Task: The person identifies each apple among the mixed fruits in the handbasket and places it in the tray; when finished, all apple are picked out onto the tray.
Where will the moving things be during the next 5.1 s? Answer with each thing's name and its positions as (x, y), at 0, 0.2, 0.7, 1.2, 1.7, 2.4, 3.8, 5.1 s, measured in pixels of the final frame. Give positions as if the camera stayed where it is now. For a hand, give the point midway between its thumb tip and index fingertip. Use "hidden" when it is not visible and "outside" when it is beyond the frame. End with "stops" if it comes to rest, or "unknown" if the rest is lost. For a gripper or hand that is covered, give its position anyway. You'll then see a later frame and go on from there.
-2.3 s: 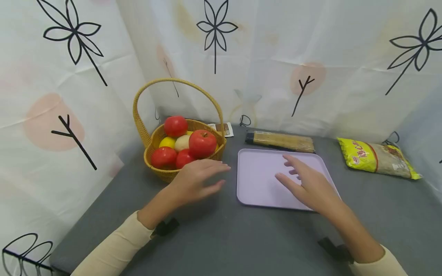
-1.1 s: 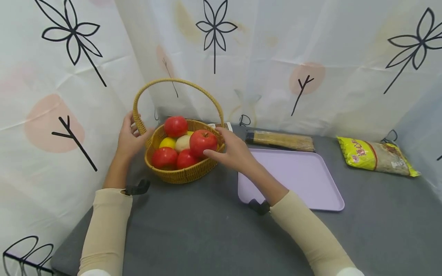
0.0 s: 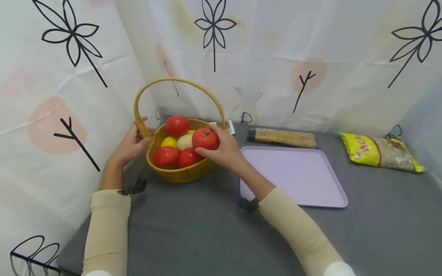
red tomato-like apple: (205, 140) (210, 140) (229, 139) (240, 141) (247, 143) (251, 148) stops
right hand: (201, 138) (206, 138) (224, 137) (237, 138) (245, 141) (250, 147) (185, 131) (170, 128)

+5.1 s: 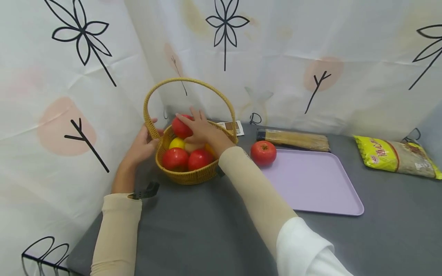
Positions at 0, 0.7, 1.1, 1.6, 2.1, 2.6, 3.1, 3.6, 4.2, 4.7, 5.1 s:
red tomato-like apple: (182, 126) (188, 125) (197, 128) (196, 132) (196, 136) (209, 137) (225, 140) (250, 140) (273, 137) (287, 139) (293, 146)
right hand: (178, 128) (184, 126) (193, 125) (193, 133) (191, 134) (205, 133) (222, 136) (248, 134) (272, 131) (286, 133) (293, 140)

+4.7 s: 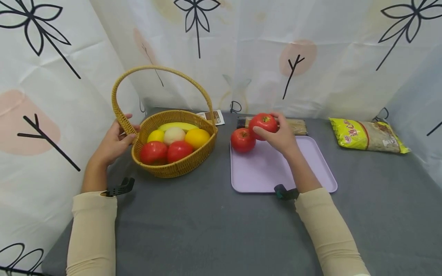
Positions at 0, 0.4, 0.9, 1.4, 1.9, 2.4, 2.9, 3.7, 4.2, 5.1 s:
red tomato-like apple: (263, 126) (270, 133) (269, 139) stops
red tomato-like apple: (180, 151) (180, 151) (180, 151) (180, 151) (180, 151) (173, 151) (172, 153) (175, 149) (175, 141) (191, 135)
right hand: (262, 120) (271, 127) (269, 133) (268, 133) (198, 137) (170, 154) (170, 155) (171, 152) (170, 139) (189, 130)

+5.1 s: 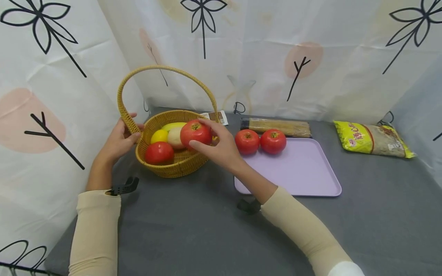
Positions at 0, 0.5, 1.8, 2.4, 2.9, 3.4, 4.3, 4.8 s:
red tomato-like apple: (195, 136) (222, 133) (298, 140) stops
right hand: (194, 131) (223, 129) (301, 133) (294, 128) (224, 131) (163, 159) (149, 156) (149, 150)

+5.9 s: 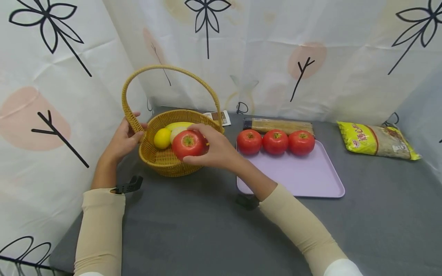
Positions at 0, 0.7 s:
red tomato-like apple: (189, 146) (233, 153)
right hand: (184, 144) (230, 149)

